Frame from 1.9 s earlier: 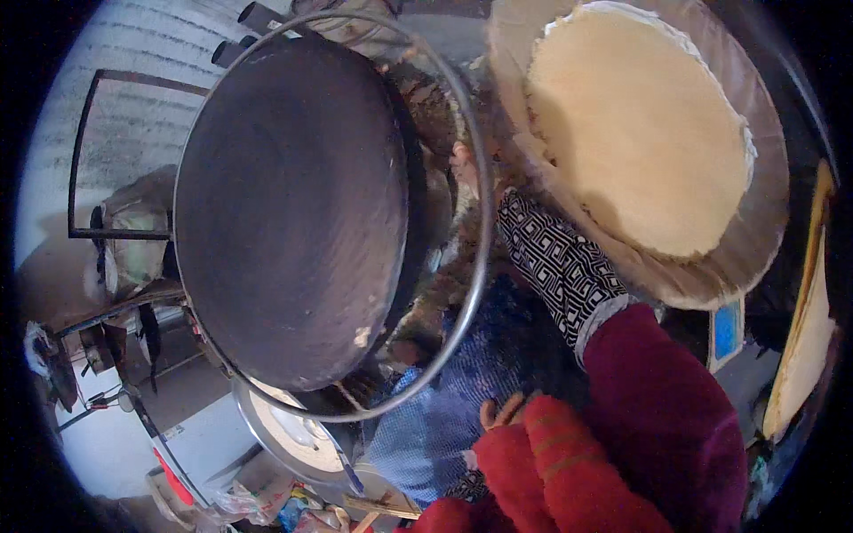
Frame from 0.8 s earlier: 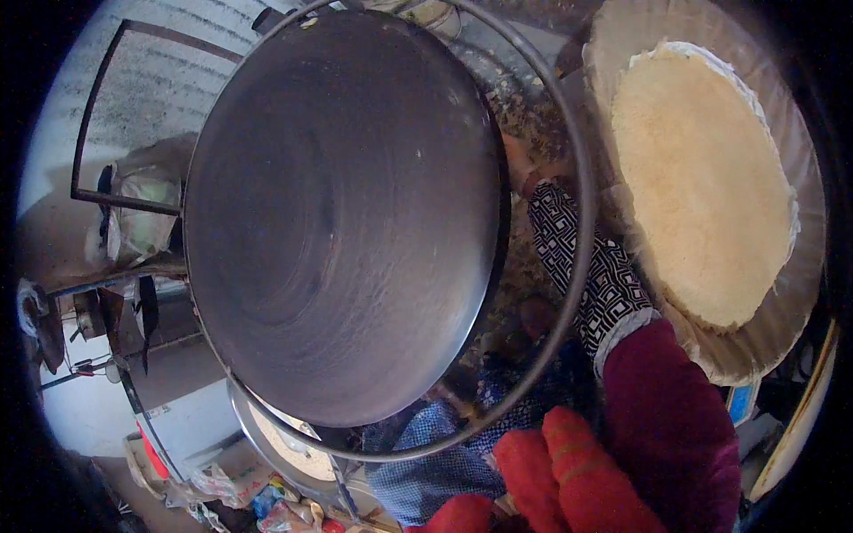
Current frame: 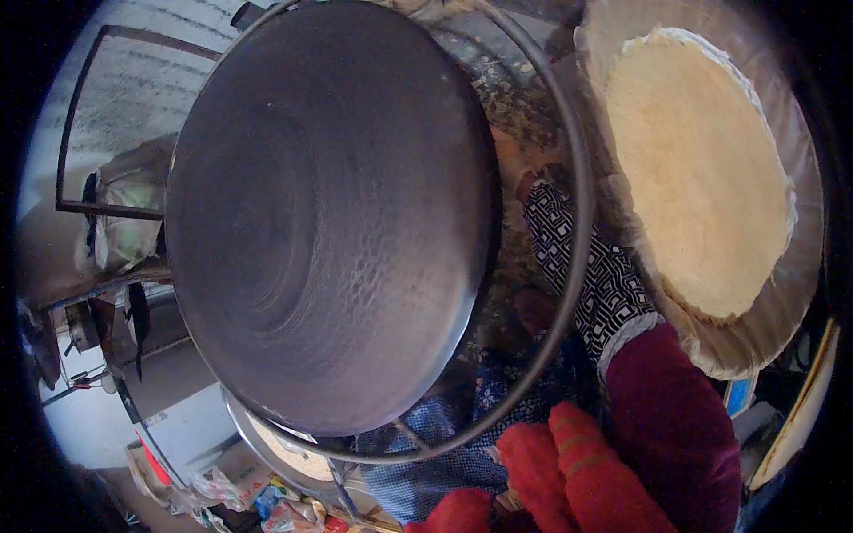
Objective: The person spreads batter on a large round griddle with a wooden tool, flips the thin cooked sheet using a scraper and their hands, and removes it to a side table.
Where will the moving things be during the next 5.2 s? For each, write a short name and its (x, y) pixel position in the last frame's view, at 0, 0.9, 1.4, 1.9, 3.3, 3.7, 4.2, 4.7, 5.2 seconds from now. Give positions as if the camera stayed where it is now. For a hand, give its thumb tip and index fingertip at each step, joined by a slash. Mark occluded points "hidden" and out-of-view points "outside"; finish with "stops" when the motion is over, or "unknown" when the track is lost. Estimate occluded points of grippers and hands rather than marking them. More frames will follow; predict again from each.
large round black griddle with metal ring: (331, 217) (329, 227) (325, 231) (332, 215) (299, 201) (298, 193) stops
long wooden spreader stick: hidden hidden hidden hidden (413, 504) (413, 504) (397, 532) (332, 461) (362, 410)
metal ladle with blue handle: (337, 480) (337, 480) (337, 480) (337, 480) (337, 480) (337, 480) (337, 480) (328, 469) (277, 418)
right hand: (476, 137)/(476, 138) (471, 134)/(462, 149) (470, 137)/(465, 150) (492, 135)/(491, 136) (553, 428)/(547, 405) (463, 504)/(444, 498) outside/(417, 532) (471, 501)/(483, 496) (476, 471)/(485, 469)

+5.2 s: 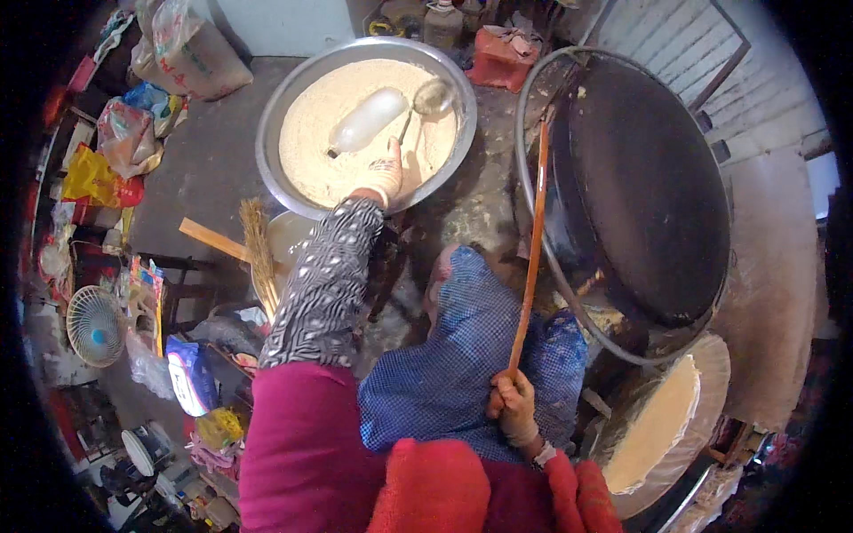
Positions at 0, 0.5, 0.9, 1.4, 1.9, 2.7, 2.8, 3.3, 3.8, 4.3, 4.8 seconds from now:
long wooden spreader stick: (536, 253) (550, 267) (558, 262) (553, 254) (684, 269) (687, 271) (688, 277) (695, 284) (607, 242) (652, 249) (675, 278)
metal ladle with blue handle: (416, 117) (411, 178) (434, 175) (337, 234) (577, 249) (669, 296) (674, 298) (526, 156) (383, 196) (389, 238) (389, 238)
left hand: (401, 162)/(392, 151) (397, 236)/(395, 213) (438, 213)/(440, 200) (326, 254)/(326, 258) (503, 296)/(501, 257) (571, 294)/(605, 280) (577, 292)/(613, 278) (464, 240)/(463, 199) (364, 236)/(362, 209) (568, 344)/(585, 313) (578, 337)/(589, 310)
right hand: (502, 377)/(496, 382) (535, 371)/(506, 378) (513, 376)/(503, 380) (512, 378)/(507, 376) (630, 323)/(632, 327) (629, 321)/(632, 325) (633, 323)/(633, 329) (635, 357)/(632, 356) (609, 329)/(610, 335) (635, 325)/(634, 332) (654, 338)/(652, 343)

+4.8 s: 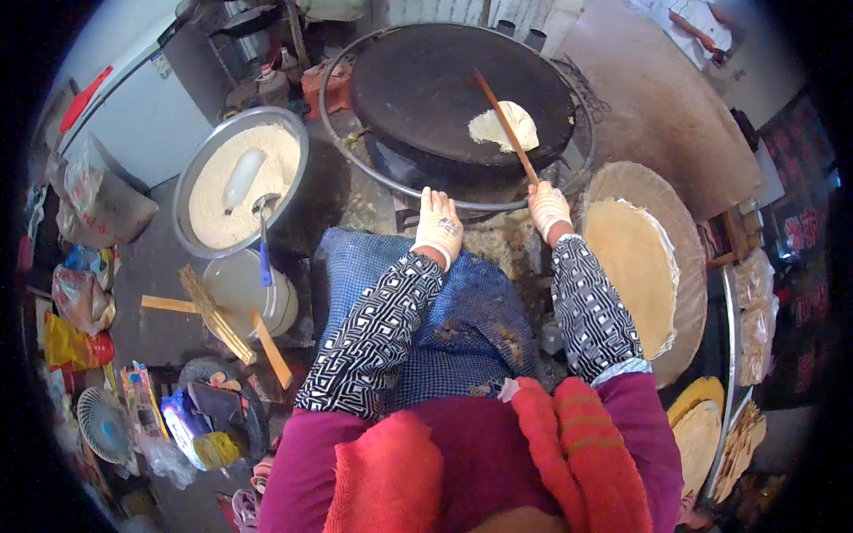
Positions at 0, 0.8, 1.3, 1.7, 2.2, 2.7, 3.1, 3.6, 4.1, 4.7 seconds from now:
long wooden spreader stick: (508, 129) (515, 125) (524, 136) (519, 126) (519, 128) (521, 135) (520, 122) (522, 125) (503, 134) (494, 137)
left hand: (452, 221)/(448, 197) (440, 225)/(428, 193) (429, 213)/(416, 185) (409, 205)/(397, 182) (463, 220)/(451, 188) (437, 213)/(435, 188) (422, 212)/(409, 181) (396, 192)/(383, 168) (448, 221)/(443, 192) (427, 218)/(415, 184)
right hand: (531, 184)/(539, 192) (543, 184)/(549, 189) (549, 191)/(557, 199) (545, 181)/(554, 188) (552, 185)/(557, 190) (553, 195)/(562, 196) (547, 177)/(555, 182) (554, 181)/(563, 186) (544, 186)/(554, 190) (539, 197)/(548, 199)

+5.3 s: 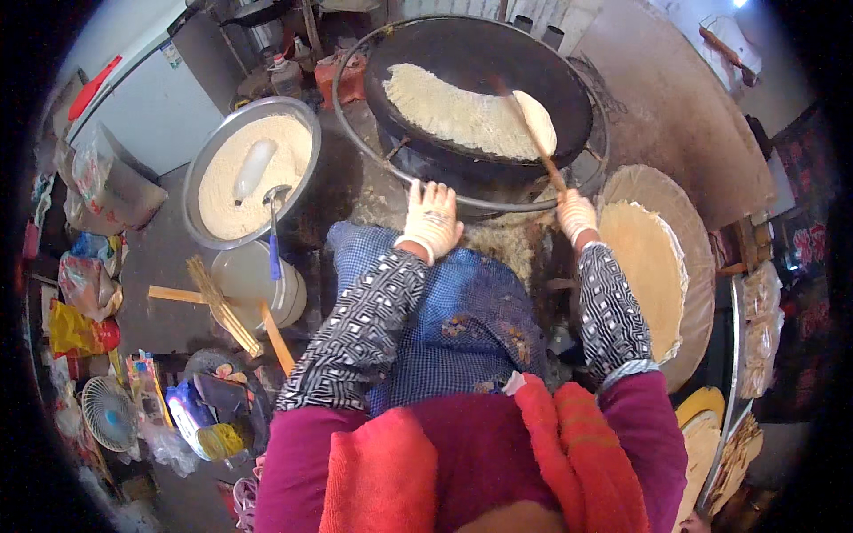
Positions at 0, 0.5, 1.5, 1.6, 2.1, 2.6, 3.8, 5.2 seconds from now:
long wooden spreader stick: (532, 136) (511, 132) (542, 135) (533, 130) (539, 130) (508, 146) (537, 136) (496, 133)
left hand: (456, 226)/(445, 188) (434, 218)/(424, 185) (448, 221)/(441, 185) (431, 218)/(423, 185) (400, 205)/(389, 173) (440, 227)/(434, 191) (461, 218)/(454, 191) (432, 188)/(410, 176)
right hand: (557, 197)/(565, 200) (559, 190)/(567, 192) (575, 192)/(582, 201) (557, 187)/(564, 195) (556, 186)/(561, 191) (547, 202)/(551, 205) (561, 191)/(569, 197) (546, 189)/(553, 194)

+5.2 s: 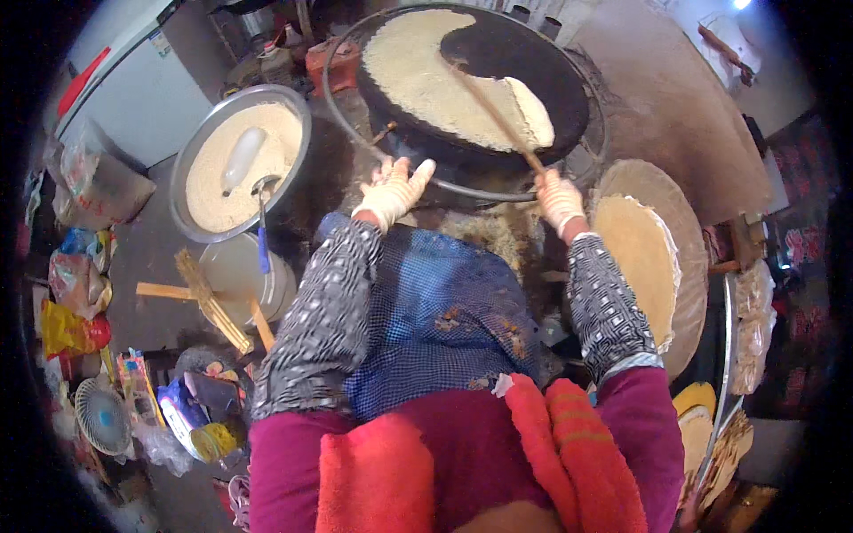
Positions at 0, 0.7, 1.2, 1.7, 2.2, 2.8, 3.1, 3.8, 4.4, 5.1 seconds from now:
large round black griddle with metal ring: (475, 83) (492, 111) (484, 91) (476, 91) (481, 85) (485, 80) (485, 80) (486, 87) (494, 91) (497, 87)
long wooden spreader stick: (496, 117) (553, 140) (541, 118) (528, 121) (544, 120) (545, 127) (538, 125) (550, 124) stops
left hand: (429, 170)/(406, 159) (679, 459)/(715, 394) (467, 206)/(469, 177) (450, 205)/(448, 173) (431, 199)/(430, 166) (441, 211)/(442, 181) (428, 209)/(428, 177) (404, 187)/(398, 159) (440, 219)/(437, 181) (417, 202)/(409, 171)
right hand: (546, 176)/(553, 182) (563, 184)/(572, 187) (566, 177)/(572, 183) (566, 178)/(572, 183) (569, 182)/(575, 187) (569, 195)/(575, 198) (562, 190)/(568, 193) (570, 190)/(577, 196) stops

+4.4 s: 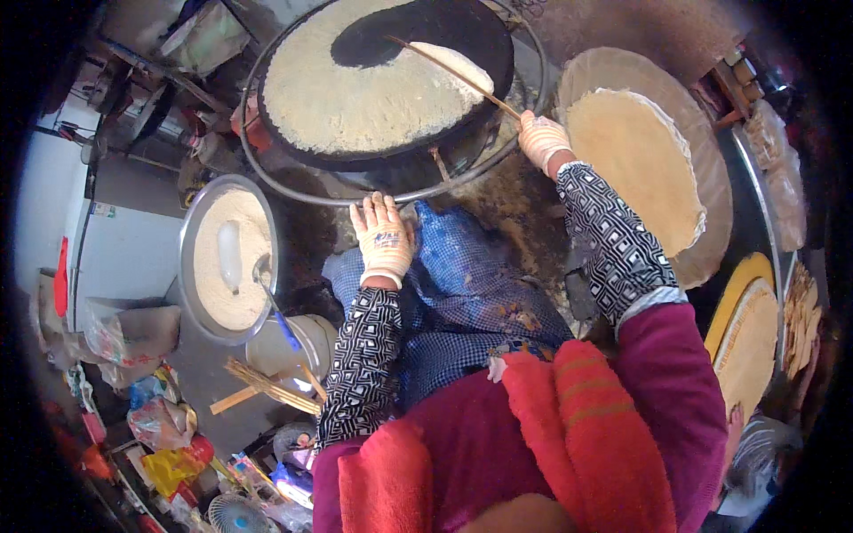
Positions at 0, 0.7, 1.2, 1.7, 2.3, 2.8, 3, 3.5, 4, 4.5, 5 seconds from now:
large round black griddle with metal ring: (386, 75) (389, 67) (385, 69) (373, 74) (370, 78) (374, 77) (375, 80) (378, 78) (372, 76) (378, 74) (382, 72)
long wooden spreader stick: (460, 77) (456, 70) (466, 92) (417, 89) (434, 85) (434, 88) (452, 64) (459, 67) (426, 87) (453, 66) (457, 73)
left hand: (406, 228)/(383, 197) (378, 224)/(355, 201) (357, 224)/(336, 202) (360, 213)/(338, 193) (411, 227)/(387, 200) (383, 221)/(357, 199) (371, 220)/(347, 199) (338, 213)/(316, 194) (411, 225)/(383, 200) (382, 221)/(358, 199) (348, 214)/(328, 197)
right hand: (518, 125)/(527, 128) (515, 123)/(524, 125) (519, 134)/(525, 135) (500, 132)/(510, 131) (513, 135)/(520, 130) (513, 126)/(521, 130) (514, 115)/(525, 112) (520, 116)/(530, 114) (511, 120)/(523, 128) (509, 112)/(521, 112) (513, 127)/(522, 124)

